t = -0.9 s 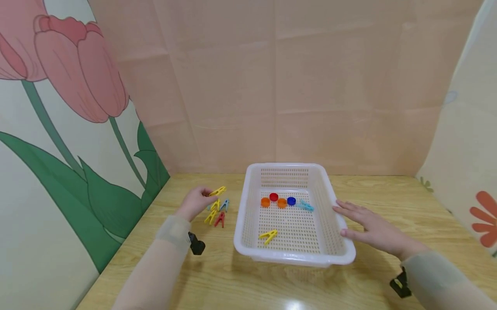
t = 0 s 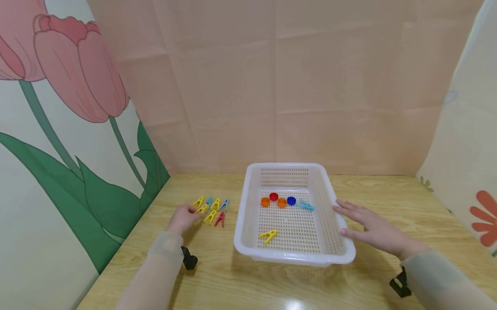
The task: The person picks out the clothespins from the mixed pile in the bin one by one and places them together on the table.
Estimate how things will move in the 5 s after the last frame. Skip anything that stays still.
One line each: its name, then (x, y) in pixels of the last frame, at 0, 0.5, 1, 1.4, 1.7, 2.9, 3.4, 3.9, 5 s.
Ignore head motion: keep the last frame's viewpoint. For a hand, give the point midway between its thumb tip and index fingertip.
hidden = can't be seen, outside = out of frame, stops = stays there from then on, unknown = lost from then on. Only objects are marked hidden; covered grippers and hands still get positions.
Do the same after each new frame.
left hand: (209, 214) (208, 218) (208, 220) (208, 220) (208, 219) (220, 200) (235, 190) (251, 179) (289, 194)

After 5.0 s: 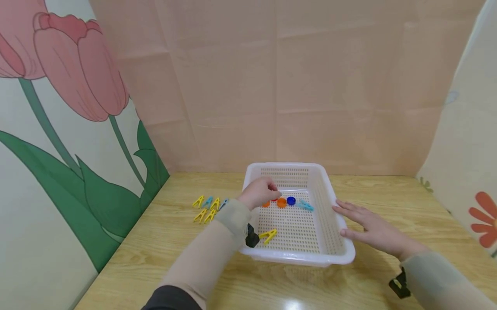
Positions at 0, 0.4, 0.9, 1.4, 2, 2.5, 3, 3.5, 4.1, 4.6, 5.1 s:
yellow clothespin: (269, 235) (269, 235) (269, 235) (269, 237) (276, 226) (276, 225) (276, 225) (282, 220) (287, 211) (292, 205) (295, 199)
left hand: (288, 194) (288, 213) (283, 226) (280, 233) (286, 227) (282, 228) (281, 227) (286, 220) (293, 212) (297, 206) (302, 201)

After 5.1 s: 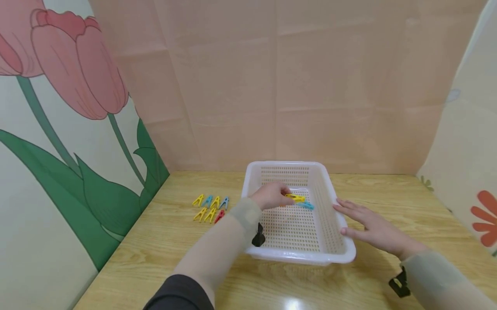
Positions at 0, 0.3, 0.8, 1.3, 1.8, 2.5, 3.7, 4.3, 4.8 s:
yellow clothespin: (295, 198) (293, 193) (282, 187) (257, 180) (234, 181) (208, 194) (192, 208) stops
left hand: (302, 201) (300, 195) (289, 190) (265, 183) (241, 185) (215, 197) (197, 212) stops

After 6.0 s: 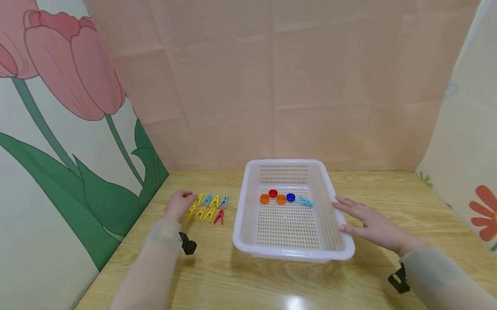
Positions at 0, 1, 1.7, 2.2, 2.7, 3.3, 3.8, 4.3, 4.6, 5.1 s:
left hand: (203, 194) (283, 169) (308, 184) (310, 198) (313, 202) (308, 210) (308, 210) stops

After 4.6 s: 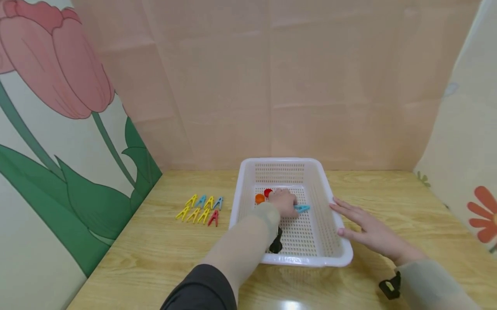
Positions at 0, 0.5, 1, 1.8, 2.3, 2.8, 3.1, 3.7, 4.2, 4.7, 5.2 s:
light blue clothespin: (302, 208) (303, 207) (302, 205) (307, 194) (302, 186) (295, 179) (283, 174) (257, 173) (236, 174) (216, 179) (194, 190)
left hand: (307, 213) (309, 212) (309, 208) (313, 196) (308, 190) (300, 182) (289, 177) (262, 175) (243, 178) (222, 184) (200, 194)

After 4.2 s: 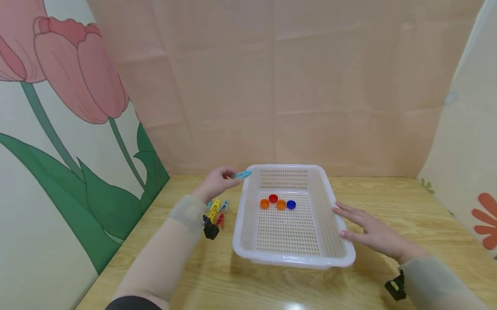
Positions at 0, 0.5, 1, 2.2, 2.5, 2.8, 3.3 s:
light blue clothespin: (242, 175) (223, 180) (202, 190) (181, 213) stops
left hand: (249, 179) (229, 184) (208, 195) (188, 216) stops

